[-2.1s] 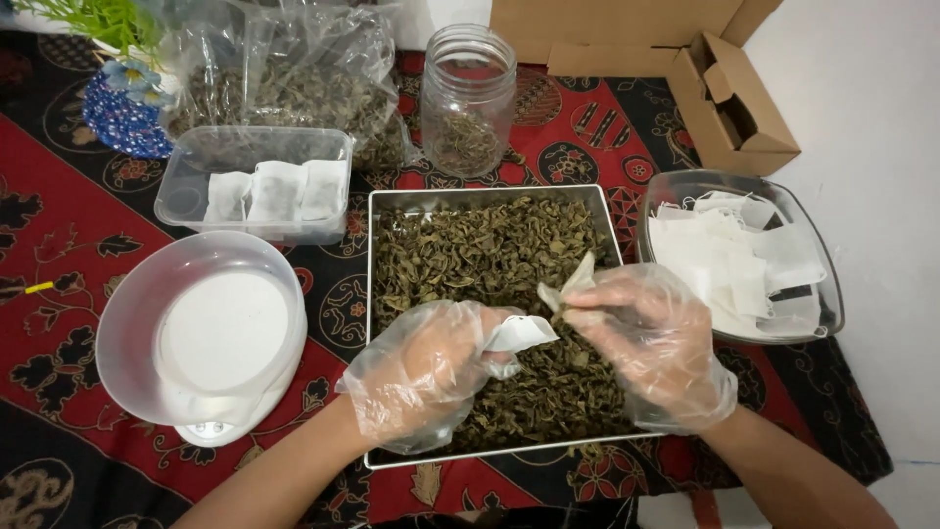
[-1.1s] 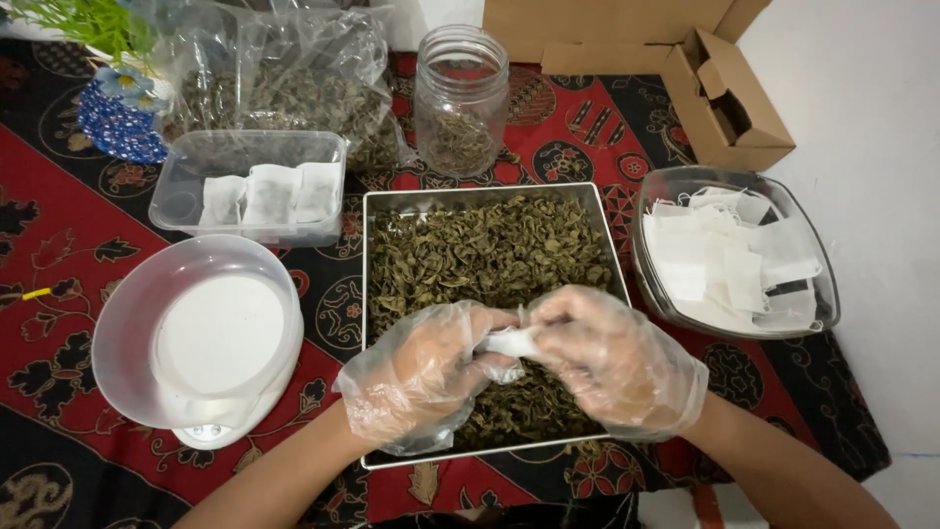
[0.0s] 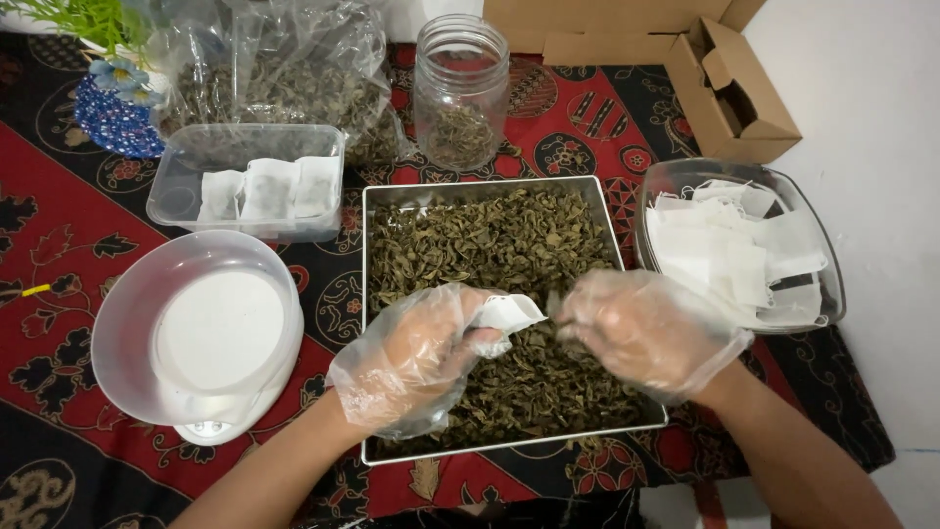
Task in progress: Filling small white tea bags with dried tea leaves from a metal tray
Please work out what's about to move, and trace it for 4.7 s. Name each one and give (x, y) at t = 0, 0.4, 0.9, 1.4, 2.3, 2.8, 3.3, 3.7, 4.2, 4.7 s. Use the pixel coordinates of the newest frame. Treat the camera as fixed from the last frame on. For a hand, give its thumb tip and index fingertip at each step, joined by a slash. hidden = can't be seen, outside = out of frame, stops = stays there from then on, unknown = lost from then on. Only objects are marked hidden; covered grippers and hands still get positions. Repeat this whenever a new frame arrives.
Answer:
small white tea bag: (507, 314) (512, 325) (514, 332) (509, 317) (510, 349) (510, 327) (498, 315) (499, 314) (500, 325) (501, 326)
left hand: (495, 329)/(496, 306) (497, 334)/(505, 303) (493, 343)/(515, 302) (509, 340)/(515, 313) (487, 344)/(510, 341) (522, 355)/(506, 319) (503, 341)/(497, 299) (499, 341)/(496, 297) (494, 356)/(502, 301) (500, 357)/(503, 305)
right hand: (599, 317)/(578, 319) (578, 312)/(572, 296) (567, 329)/(545, 319) (541, 334)/(541, 303) (533, 353)/(535, 341) (546, 340)/(546, 323) (630, 301)/(593, 303) (607, 289)/(553, 312) (620, 297)/(560, 318) (611, 293)/(559, 306)

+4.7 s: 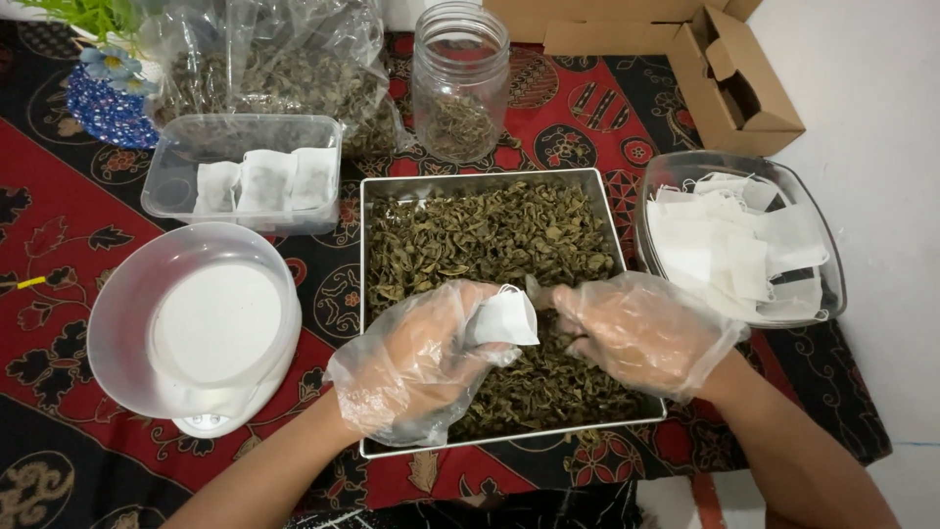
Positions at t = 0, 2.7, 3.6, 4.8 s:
left hand: (501, 349)/(504, 298) (533, 362)/(517, 343) (493, 327)/(506, 326) (500, 329)/(513, 311)
right hand: (613, 285)/(560, 298) (539, 338)/(552, 309) (532, 344)/(534, 337) (566, 313)/(557, 295)

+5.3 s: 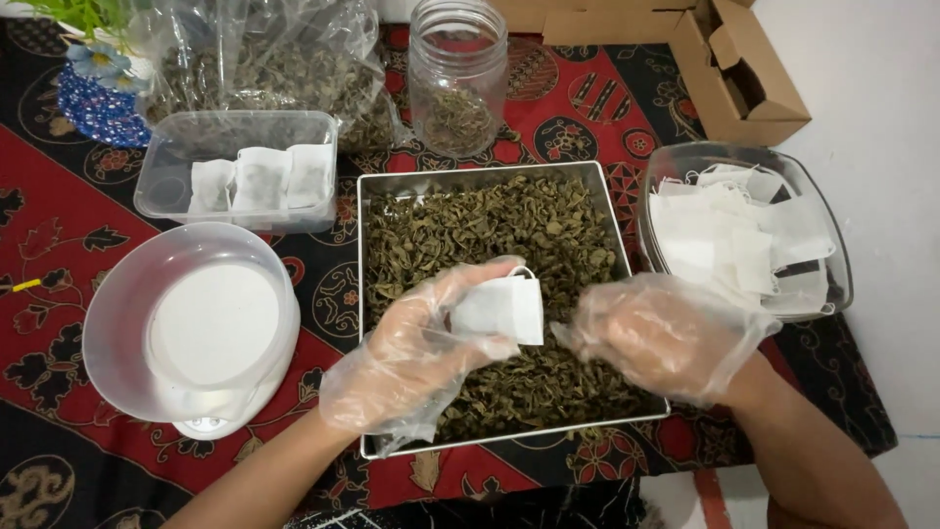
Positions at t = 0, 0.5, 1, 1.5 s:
small white tea bag: (499, 310) (506, 315) (524, 348) (513, 323)
left hand: (507, 348)/(516, 272) (513, 348)/(523, 284) (523, 382)/(540, 326) (485, 343)/(517, 287)
right hand: (642, 346)/(590, 313) (593, 310)/(591, 298) (582, 334)/(576, 335) (571, 348)/(566, 322)

